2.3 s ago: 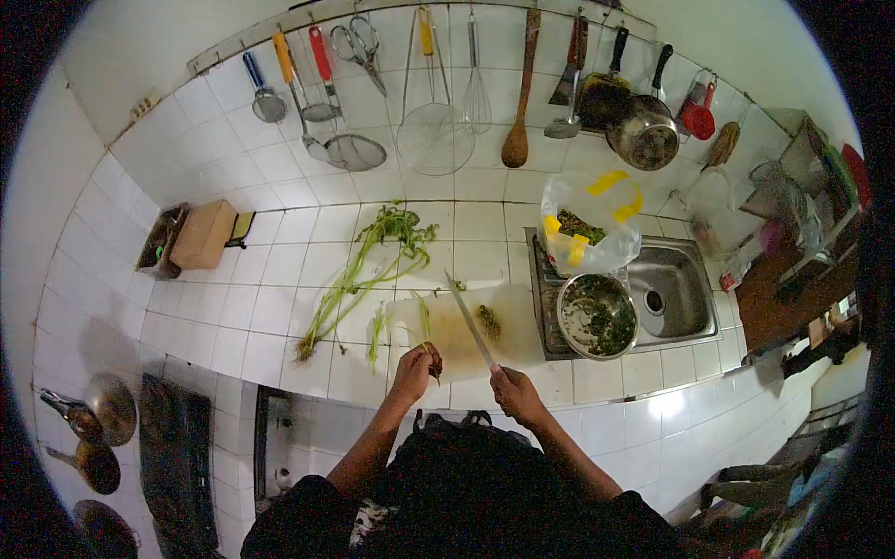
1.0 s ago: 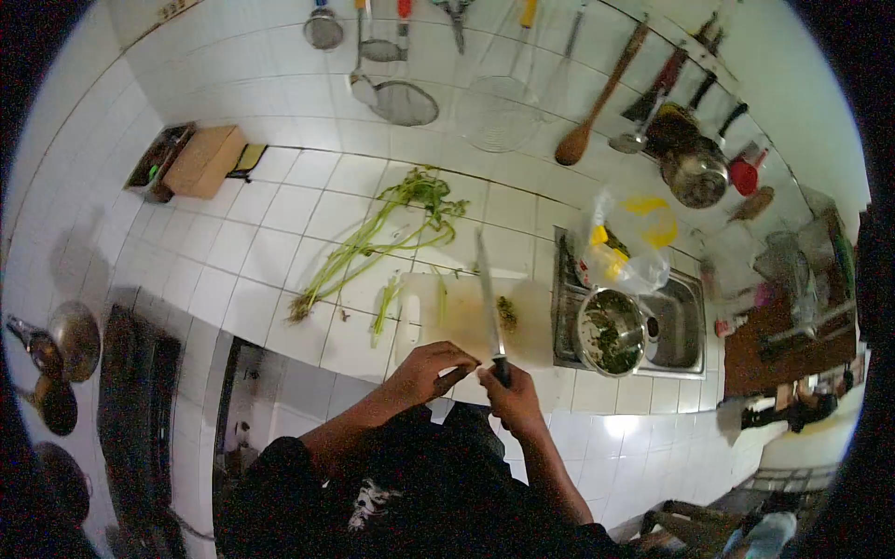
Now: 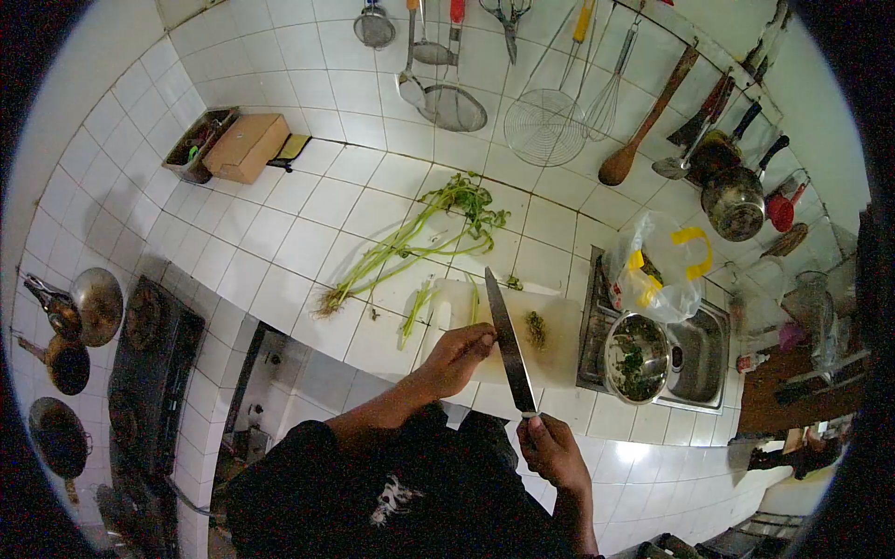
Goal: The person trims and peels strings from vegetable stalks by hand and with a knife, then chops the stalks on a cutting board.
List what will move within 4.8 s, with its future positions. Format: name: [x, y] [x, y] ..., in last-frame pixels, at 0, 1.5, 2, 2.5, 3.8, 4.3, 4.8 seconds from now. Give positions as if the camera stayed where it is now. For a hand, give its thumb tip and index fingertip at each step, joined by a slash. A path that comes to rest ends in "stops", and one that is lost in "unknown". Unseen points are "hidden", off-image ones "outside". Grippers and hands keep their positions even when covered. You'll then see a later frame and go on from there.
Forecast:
large kitchen knife: [513, 363] [505, 373] [503, 378] [505, 382] [520, 385] [519, 387] [507, 385]
short green celery stalk piece: [475, 344] [462, 351] [463, 349] [470, 347] [492, 366] [494, 371] [483, 363]
left hand: [492, 338]/[497, 348] [482, 346]/[489, 354] [479, 345]/[468, 358] [482, 354]/[480, 351] [502, 375]/[500, 370] [503, 380]/[500, 377] [487, 372]/[486, 368]
right hand: [535, 414]/[528, 442] [528, 429]/[519, 453] [524, 434]/[518, 454] [527, 441]/[520, 459] [539, 439]/[527, 461] [536, 442]/[526, 463] [523, 439]/[515, 459]

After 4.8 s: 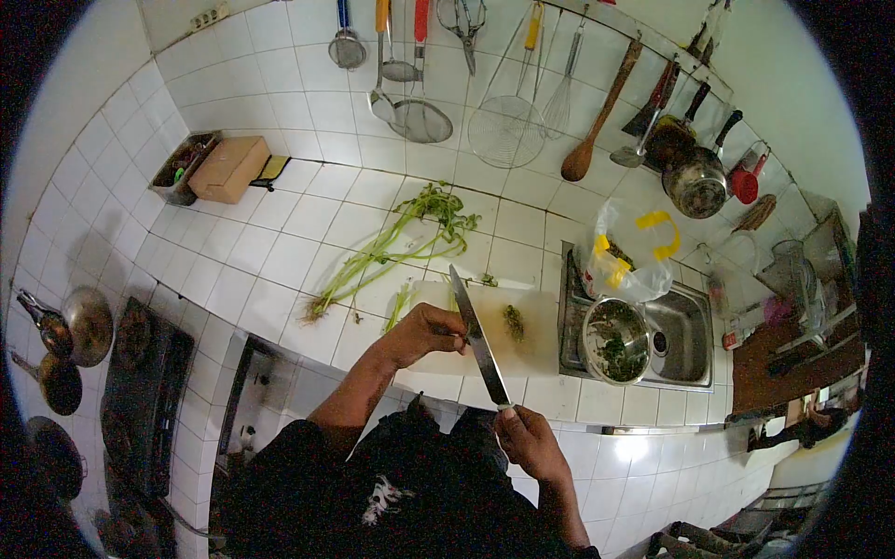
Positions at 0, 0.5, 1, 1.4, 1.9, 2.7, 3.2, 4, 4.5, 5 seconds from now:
large kitchen knife: [484, 358] [483, 359] [498, 359] [505, 368] [509, 376] [511, 365] [510, 369] [502, 378] stops
short green celery stalk piece: [460, 340] [463, 330] [475, 322] [475, 331] [480, 321] [473, 313] [469, 316] [473, 336] [474, 341] [471, 353]
left hand: [464, 348]/[463, 345] [468, 342]/[465, 331] [469, 333]/[473, 312] [481, 342]/[484, 329] [491, 335]/[495, 312] [487, 329]/[489, 304] [485, 323]/[486, 309] [479, 340]/[481, 316] [483, 345]/[483, 318] [477, 357]/[485, 328]
right hand: [505, 408]/[501, 432] [503, 411]/[497, 430] [520, 404]/[513, 428] [529, 414]/[518, 436] [527, 421]/[514, 443] [531, 411]/[521, 434] [532, 414]/[525, 436] [526, 420]/[521, 442] [527, 425]/[521, 445] [522, 426]/[516, 446]

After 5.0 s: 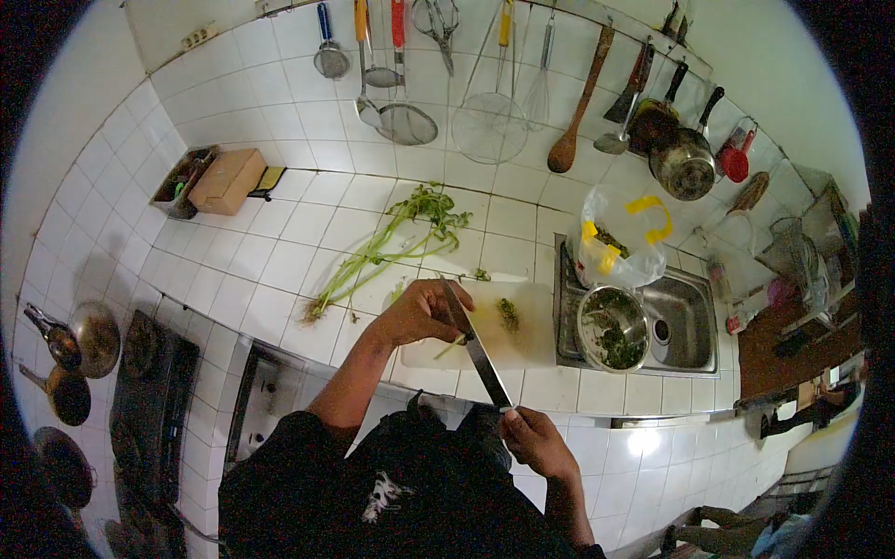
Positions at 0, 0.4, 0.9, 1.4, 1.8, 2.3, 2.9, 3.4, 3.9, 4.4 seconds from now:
large kitchen knife: [484, 365] [492, 364] [496, 358] [491, 357] [492, 359] [486, 355] [483, 363] [517, 372] stops
short green celery stalk piece: [456, 341] [463, 334] [469, 329] [473, 322] [475, 322] [469, 320] [461, 301] [447, 284] stops
left hand: [460, 343]/[467, 314] [475, 332]/[475, 302] [471, 333]/[473, 322] [471, 326]/[468, 319] [463, 334]/[466, 323] [467, 325]/[474, 293] [463, 306]/[469, 277] [454, 293]/[456, 282] [464, 320]/[463, 306] [453, 305]/[441, 293]
right hand: [508, 411]/[505, 433] [517, 407]/[507, 431] [519, 403]/[507, 426] [513, 403]/[505, 426] [517, 401]/[509, 426] [507, 399]/[500, 423] [502, 401]/[494, 421] [533, 402]/[527, 428] [533, 394]/[527, 422] [527, 394]/[522, 420]

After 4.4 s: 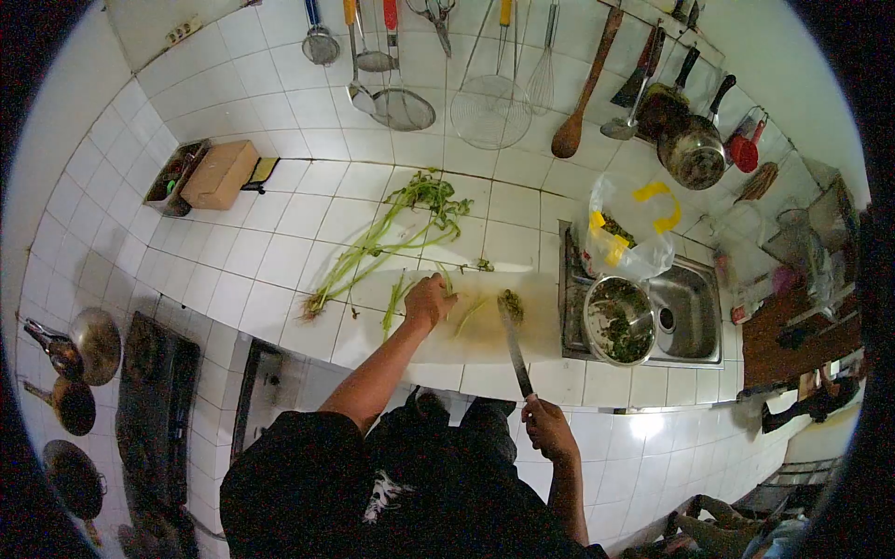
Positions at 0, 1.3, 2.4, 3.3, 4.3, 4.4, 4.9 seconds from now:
large kitchen knife: [519, 366] [543, 303] [548, 296] [554, 307] [546, 304] [546, 304] [538, 311]
short green celery stalk piece: hidden [491, 361] [510, 295] [523, 287] [512, 297] [508, 297] [498, 302]
left hand: [455, 298]/[443, 286] [473, 375]/[480, 364] [514, 295]/[515, 302] [524, 282]/[525, 290] [521, 294]/[518, 300] [516, 292]/[515, 299] [507, 297]/[509, 299]
right hand: [533, 394]/[527, 420] [509, 349]/[510, 350] [570, 344]/[546, 372] [588, 349]/[559, 386] [585, 350]/[559, 385] [586, 348]/[559, 386] [577, 359]/[554, 396]

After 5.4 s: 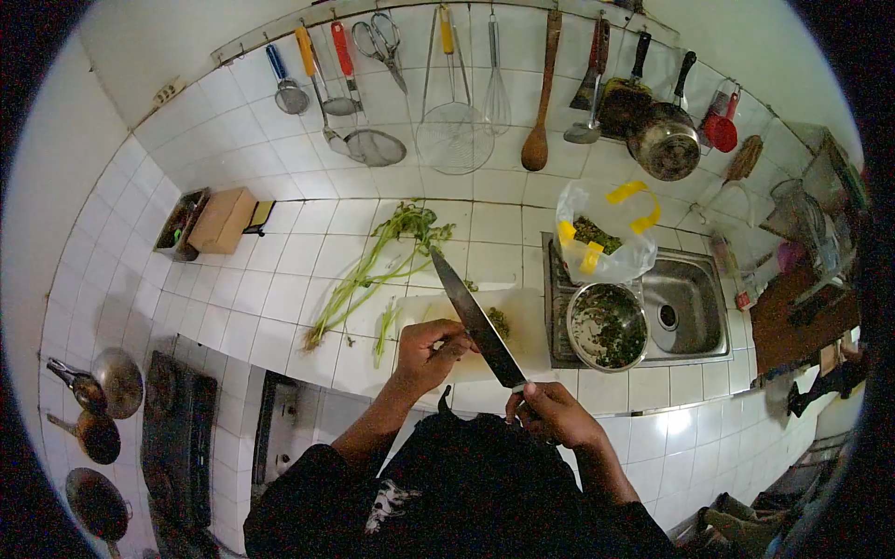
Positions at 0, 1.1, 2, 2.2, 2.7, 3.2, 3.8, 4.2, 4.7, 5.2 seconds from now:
large kitchen knife: [487, 338] [488, 346] [482, 346] [478, 346] [473, 342] [473, 345] [476, 348] [478, 354] [477, 354] [468, 352]
short green celery stalk piece: [450, 342] [452, 335] [449, 338] [445, 332] [442, 326] [442, 327] [445, 331] [444, 327] [440, 320] [431, 312]
left hand: [467, 336]/[466, 343] [469, 334]/[464, 338] [459, 333]/[461, 329] [451, 326]/[452, 322] [435, 323]/[442, 313] [442, 319]/[441, 320] [449, 332]/[448, 327] [446, 326]/[445, 319] [439, 323]/[436, 318] [433, 320]/[433, 311]
right hand: [527, 380]/[512, 416] [527, 382]/[513, 420] [519, 380]/[507, 419] [515, 381]/[505, 415] [507, 379]/[497, 411] [508, 382]/[498, 415] [511, 392]/[511, 419] [514, 393]/[509, 421] [510, 396]/[511, 422] [505, 389]/[499, 420]

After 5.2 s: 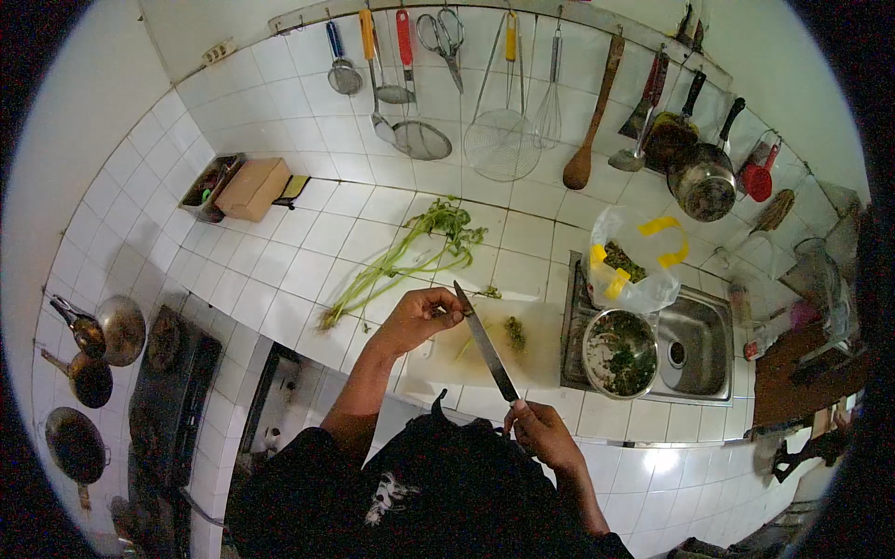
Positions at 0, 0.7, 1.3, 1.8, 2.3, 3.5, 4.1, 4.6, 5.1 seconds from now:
short green celery stalk piece: [460, 313] [471, 323] [477, 325] [473, 321] [470, 323] [468, 325] [463, 317] [454, 313] [459, 304]

